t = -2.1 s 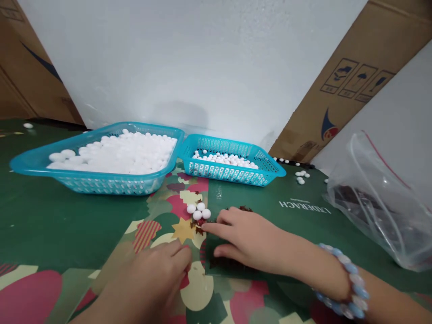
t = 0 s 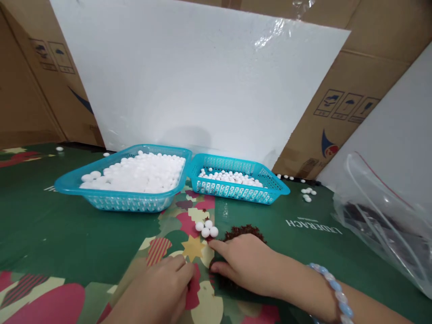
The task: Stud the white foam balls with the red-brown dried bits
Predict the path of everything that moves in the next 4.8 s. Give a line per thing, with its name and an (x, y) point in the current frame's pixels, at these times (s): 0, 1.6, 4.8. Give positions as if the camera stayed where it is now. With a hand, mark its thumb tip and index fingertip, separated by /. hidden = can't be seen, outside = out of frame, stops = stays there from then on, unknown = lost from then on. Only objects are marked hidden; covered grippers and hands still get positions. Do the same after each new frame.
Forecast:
right hand: (213, 266)/(214, 252) (215, 245)/(213, 248) (215, 240)/(213, 244)

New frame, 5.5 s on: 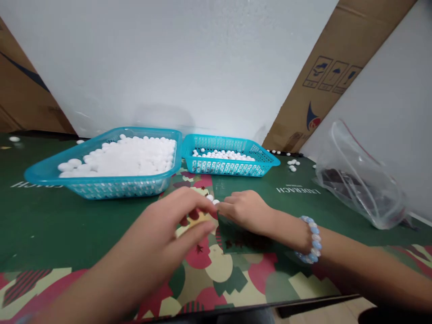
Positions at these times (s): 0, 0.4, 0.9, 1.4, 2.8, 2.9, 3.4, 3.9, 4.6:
white foam ball: (200, 201) (200, 201) (203, 200) (201, 200) (204, 202) (204, 201) (202, 199) (199, 197) (200, 187)
white foam ball: (210, 198) (210, 198) (210, 198) (210, 198) (211, 198) (212, 197) (211, 197) (214, 194) (218, 179)
left hand: (209, 213)/(211, 205) (195, 202)/(205, 188) (199, 205)/(207, 195) (200, 205)/(205, 194) (204, 206)/(203, 196) (205, 207)/(204, 196) (205, 204)/(204, 196) (203, 200)/(204, 194) (207, 193)/(202, 174)
right hand: (221, 212)/(219, 211) (217, 209)/(218, 212) (226, 213)/(225, 218) (218, 204)/(213, 199) (215, 201)/(204, 194) (216, 201)/(205, 194) (214, 203)/(208, 195) (212, 199)/(212, 195) (213, 190)/(218, 172)

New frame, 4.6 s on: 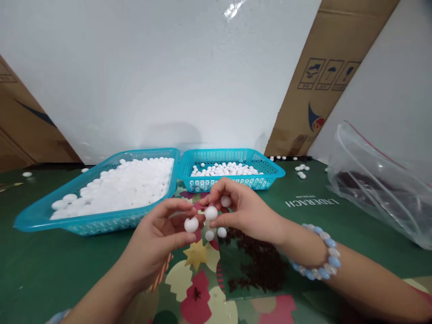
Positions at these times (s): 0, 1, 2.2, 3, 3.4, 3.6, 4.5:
white foam ball: (192, 224) (188, 247) (195, 227) (206, 228) stops
white foam ball: (211, 213) (207, 243) (215, 217) (216, 230) stops
white foam ball: (222, 232) (222, 232) (222, 232) (222, 232) (222, 232) (224, 235) (224, 243)
left hand: (200, 230)/(193, 209) (197, 259)/(173, 229) (200, 229)/(202, 226) (203, 232)/(207, 217) (200, 235)/(206, 215) (206, 241)/(207, 214) (213, 249)/(212, 222)
right hand: (208, 225)/(212, 203) (202, 248)/(215, 243) (216, 218)/(207, 219) (219, 230)/(211, 230) (224, 228)/(215, 222) (225, 236)/(221, 230) (227, 244)/(226, 240)

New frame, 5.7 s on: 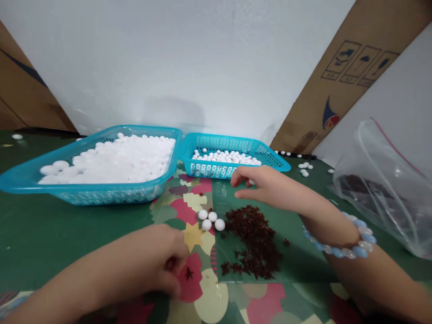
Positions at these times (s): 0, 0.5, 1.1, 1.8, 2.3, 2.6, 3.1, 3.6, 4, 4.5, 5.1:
white foam ball: hidden hidden (212, 152) (198, 177) (196, 175) (196, 177) (195, 176) (207, 190) (209, 195) (214, 208) (220, 217)
small white foam ball: hidden hidden (276, 159) (252, 198) (224, 189) stops
red-brown star-shaped bit: (189, 274) (189, 274) (189, 274) (189, 274) (189, 274) (200, 248) (221, 199) (219, 188) (221, 196) (226, 210) (234, 217)
left hand: (176, 293)/(167, 298) (137, 171)/(136, 170) (216, 157)/(205, 142) (202, 183)/(198, 164) (200, 174)/(196, 168) (202, 183)/(199, 172) (198, 179)/(198, 168) (208, 188)/(210, 179) (214, 193)/(215, 189) (213, 207)/(223, 207) (219, 219)/(233, 222)
right hand: (235, 195)/(234, 191) (242, 195)/(228, 194) (278, 150)/(266, 145) (254, 196)/(244, 202) (223, 271)/(210, 281) (193, 284)/(187, 293) (222, 197)/(218, 206) (220, 198)/(225, 180) (221, 203)/(236, 188) (224, 211)/(243, 187) (228, 221)/(248, 183)

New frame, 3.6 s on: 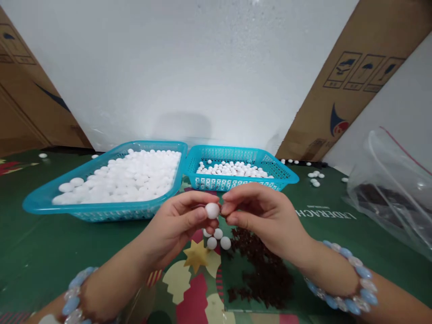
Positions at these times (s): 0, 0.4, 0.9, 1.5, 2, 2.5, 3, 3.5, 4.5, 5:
white foam ball: (212, 211) (214, 218) (219, 232) (225, 241) (234, 254) (195, 225) (204, 239) stops
red-brown star-shaped bit: (222, 212) (225, 221) (230, 236) (237, 246) (245, 252) hidden hidden hidden hidden hidden
left hand: (212, 209)/(215, 199) (219, 216)/(219, 211) (218, 230)/(227, 231) (224, 242)/(237, 247) (232, 256)/(241, 278) (201, 228)/(197, 225) (208, 243)/(206, 240) (209, 244)/(207, 238) (207, 249)/(204, 239) (203, 249)/(202, 232)
right hand: (225, 220)/(228, 205) (226, 225)/(239, 213) (229, 235)/(246, 211) (233, 246)/(250, 210) (237, 244)/(251, 237) (242, 231)/(226, 216) (247, 252)/(241, 243) (231, 245)/(232, 244) (225, 255)/(228, 241) (223, 225)/(211, 224)

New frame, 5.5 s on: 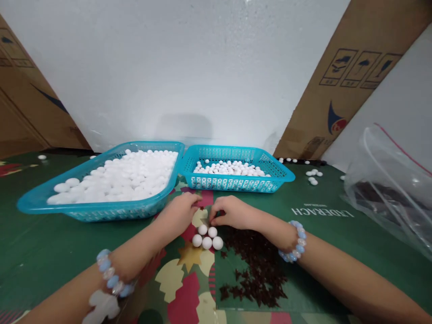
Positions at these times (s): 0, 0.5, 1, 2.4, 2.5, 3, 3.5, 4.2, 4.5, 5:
white foam ball: hidden hidden hidden hidden hidden (138, 152) (211, 189) (223, 207) (221, 213) (220, 224)
red-brown star-shaped bit: (211, 223) (242, 195) (284, 169) (290, 158) (284, 159) (276, 158) (242, 190) (233, 203) (230, 213) (231, 223)
right hand: (212, 224)/(210, 226) (241, 199)/(245, 197) (282, 169)/(288, 168) (289, 161)/(286, 163) (287, 160)/(284, 163) (277, 162)/(276, 164) (246, 185)/(246, 192) (239, 196)/(241, 216) (237, 206)/(240, 224) (235, 217)/(237, 234)

